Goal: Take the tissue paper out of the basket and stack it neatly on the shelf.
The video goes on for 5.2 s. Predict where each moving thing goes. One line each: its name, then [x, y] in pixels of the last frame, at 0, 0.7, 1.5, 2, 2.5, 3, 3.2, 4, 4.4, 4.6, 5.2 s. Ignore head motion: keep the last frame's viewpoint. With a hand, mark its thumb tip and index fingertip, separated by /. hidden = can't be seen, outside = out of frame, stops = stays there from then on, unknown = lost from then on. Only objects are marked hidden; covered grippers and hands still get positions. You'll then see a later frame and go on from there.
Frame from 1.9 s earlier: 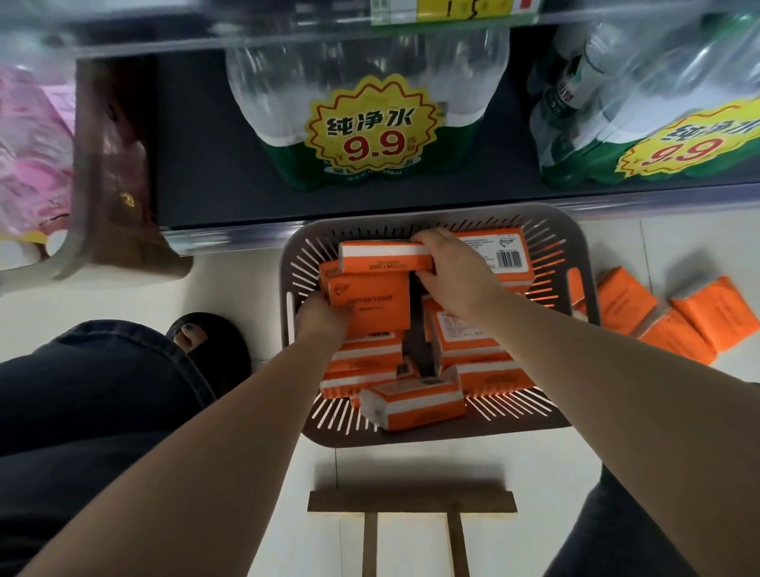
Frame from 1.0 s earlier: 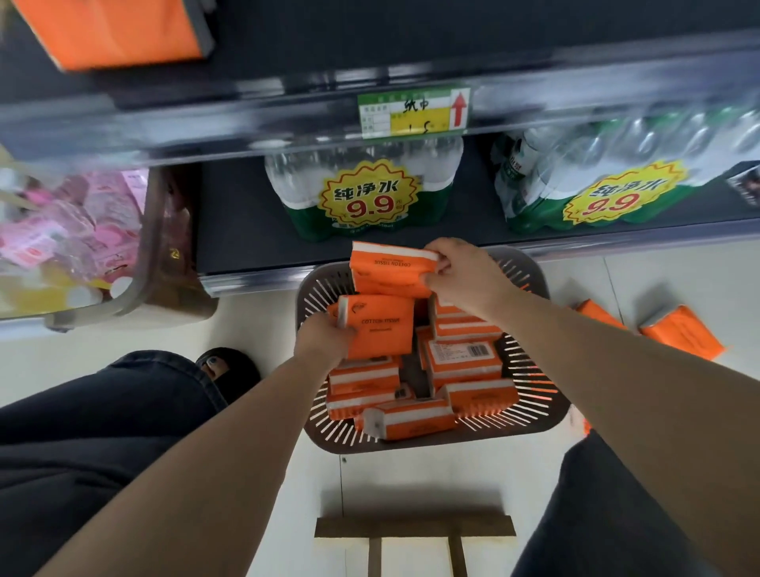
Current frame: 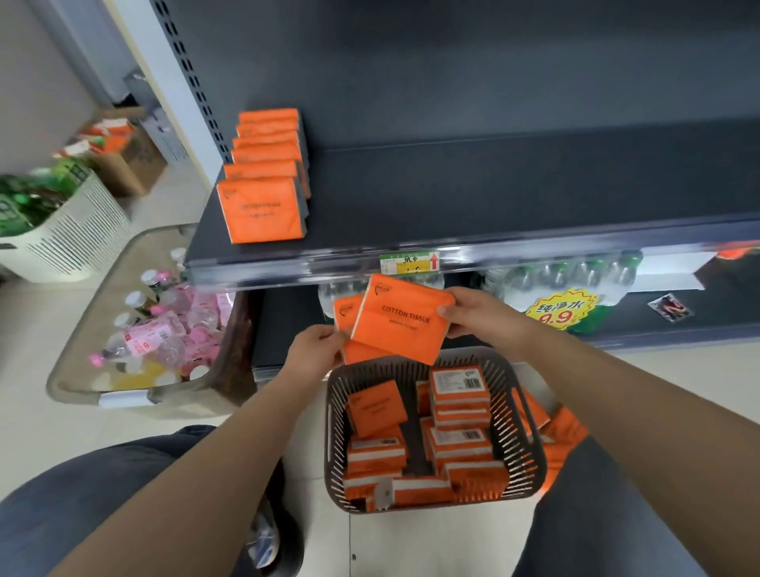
orange tissue pack: [354, 331] [345, 231] [377, 128] [375, 114] [368, 111] [363, 110] stops
orange tissue pack: [401, 319] [395, 246] [386, 183] [380, 166] [373, 157] [369, 156] [368, 155] stops
left hand: [347, 329]/[349, 338] [346, 248]/[358, 250] [359, 132]/[354, 143] [359, 116]/[353, 124] [364, 143]/[354, 116] [351, 145]/[345, 114] [353, 143]/[345, 120] [361, 148]/[352, 137] [357, 143]/[339, 133] [360, 144]/[331, 119] [381, 139]/[361, 95]
right hand: [434, 306]/[426, 303] [434, 219]/[429, 218] [394, 153]/[405, 137] [383, 146]/[398, 118] [375, 141]/[390, 113] [373, 139]/[386, 105] [370, 141]/[385, 114] [372, 142]/[380, 130] [376, 139]/[390, 115] [378, 129]/[394, 99] [387, 138]/[400, 91]

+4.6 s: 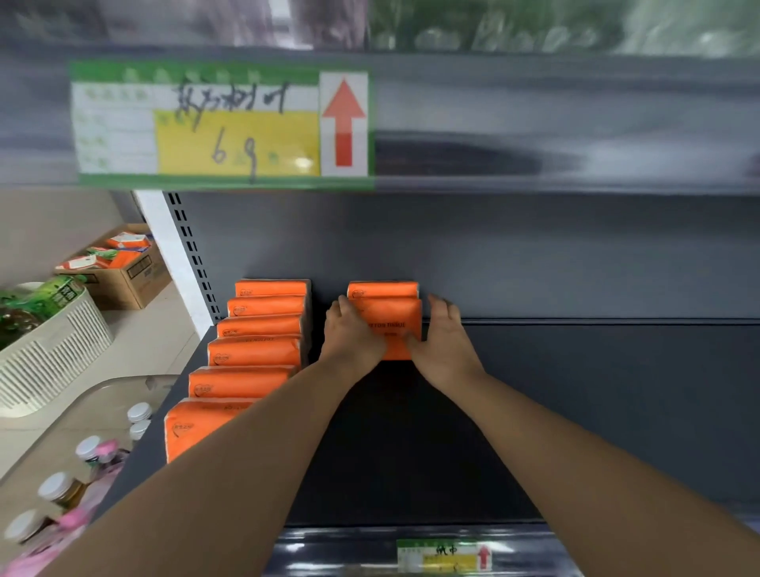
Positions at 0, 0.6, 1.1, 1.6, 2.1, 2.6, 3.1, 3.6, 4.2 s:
left hand: [379, 336]/[346, 297] [413, 367]/[389, 302] [426, 483]/[398, 394] outside/[392, 526] outside outside outside outside outside
right hand: [404, 324]/[426, 287] [421, 366]/[441, 303] [440, 476]/[465, 386] outside/[489, 526] outside outside outside outside outside

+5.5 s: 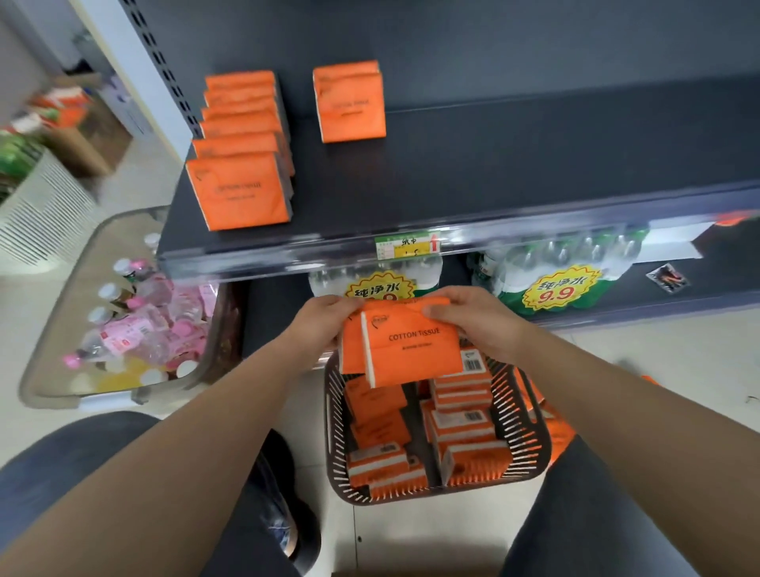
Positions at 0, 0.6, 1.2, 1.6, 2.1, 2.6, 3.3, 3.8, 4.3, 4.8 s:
orange tissue pack: [353, 345] [343, 266] [325, 167] [324, 113] [350, 83] [346, 81] [349, 86] [349, 74] stops
orange tissue pack: [411, 341] [401, 273] [384, 173] [377, 129] [361, 124] [355, 120] [356, 127] [357, 114] [359, 105] [359, 105]
left hand: [363, 298]/[364, 308] [383, 263]/[352, 231] [362, 159]/[353, 153] [359, 119]/[345, 106] [348, 115]/[329, 103] [353, 116]/[336, 92] [350, 120]/[327, 111] [350, 117]/[329, 86] [364, 144]/[337, 83] [377, 204]/[353, 141]
right hand: [421, 310]/[416, 305] [412, 233]/[414, 222] [394, 161]/[401, 153] [385, 121]/[398, 110] [365, 122]/[383, 109] [360, 124]/[374, 104] [360, 122]/[378, 97] [366, 124]/[376, 59] [388, 142]/[395, 67] [401, 199]/[415, 119]

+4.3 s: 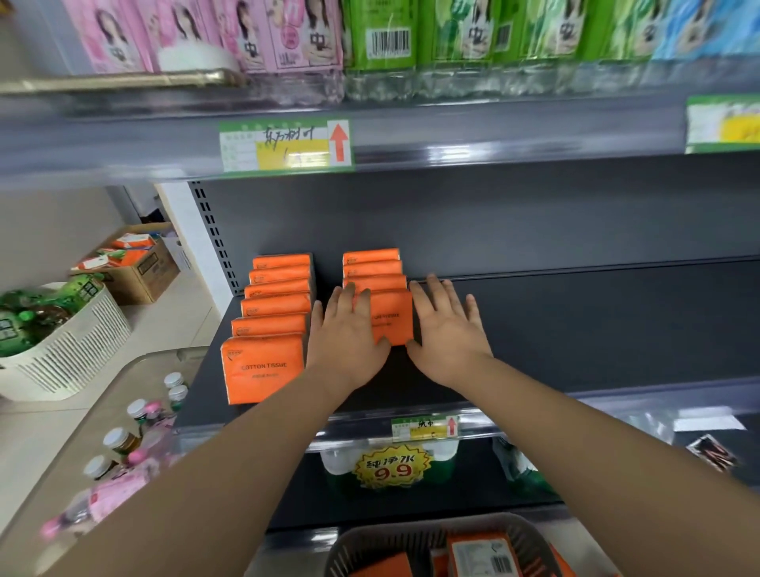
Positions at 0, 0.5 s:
left hand: [385, 333]/[364, 282] [395, 394]/[375, 334]
right hand: [406, 334]/[414, 274] [418, 392]/[432, 321]

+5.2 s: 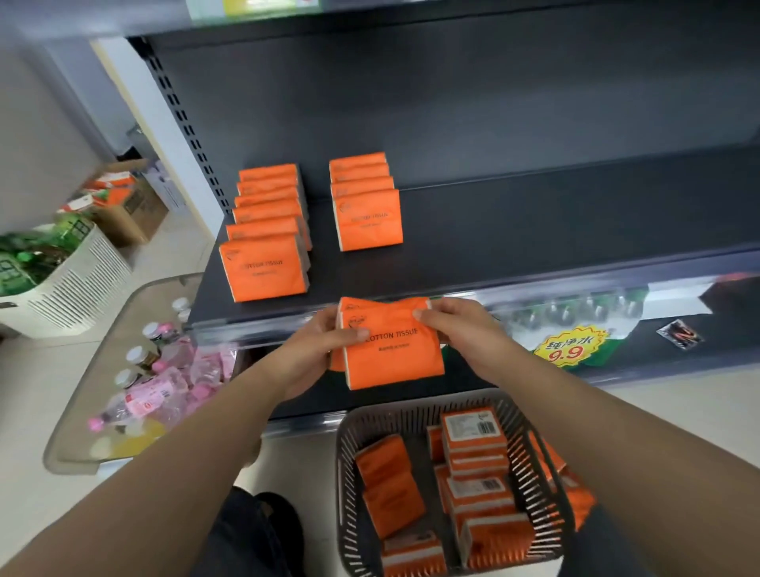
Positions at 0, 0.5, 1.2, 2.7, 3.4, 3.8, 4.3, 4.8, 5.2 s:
orange tissue pack: [338, 345] [340, 248] [357, 212] [368, 220] stops
orange tissue pack: [392, 343] [394, 267] [381, 253] [378, 273] [358, 257] stops
left hand: [373, 335]/[373, 314] [369, 253]/[359, 228] [363, 227]/[347, 209] [368, 240]/[335, 218] [372, 239]/[347, 190] [391, 298]/[369, 241] [401, 403]/[391, 355] [382, 463]/[376, 427] [387, 471]/[378, 445]
right hand: [413, 313]/[412, 316] [414, 224]/[415, 232] [392, 221]/[395, 209] [385, 233]/[411, 205] [405, 241]/[424, 183] [425, 313]/[441, 252] [433, 410]/[441, 349] [420, 482]/[423, 438] [414, 491]/[412, 481]

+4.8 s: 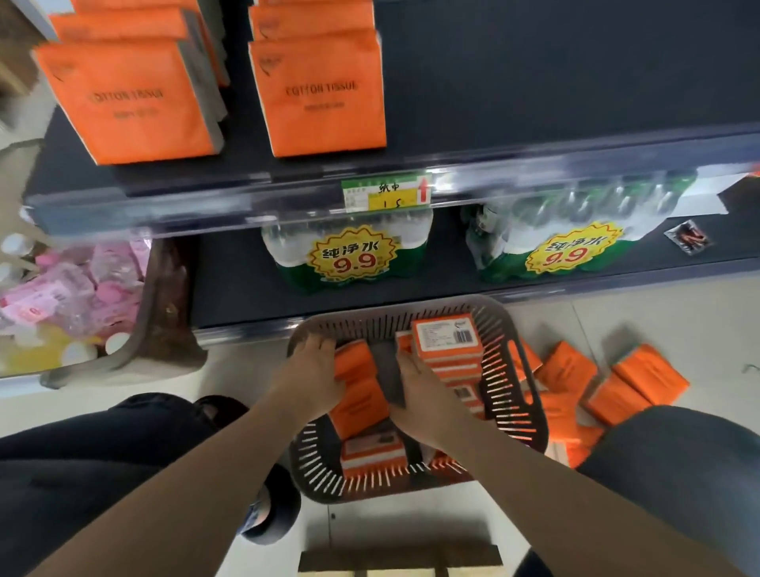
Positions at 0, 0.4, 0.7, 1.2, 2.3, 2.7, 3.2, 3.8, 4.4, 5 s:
orange tissue pack: [354, 362] [354, 363] [357, 365] [357, 371] [355, 366] [363, 338] [386, 286] [433, 162] [480, 18] outside
orange tissue pack: [359, 408] [359, 408] [357, 400] [353, 408] [351, 406] [368, 386] [401, 348] [475, 244] [553, 78] outside
left hand: [341, 378]/[335, 337] [349, 381]/[339, 353] [352, 380]/[340, 348] [337, 364]/[338, 353] [332, 356]/[333, 353] [342, 339]/[340, 333] [376, 293]/[376, 296] [448, 156]/[439, 174] [519, 84]/outside outside
right hand: [384, 399]/[391, 350] [377, 403]/[376, 392] [370, 390]/[369, 389] [371, 390]/[373, 383] [359, 387]/[362, 383] [385, 371]/[388, 362] [427, 327]/[426, 315] [508, 212]/[501, 208] [601, 40]/[589, 46] outside

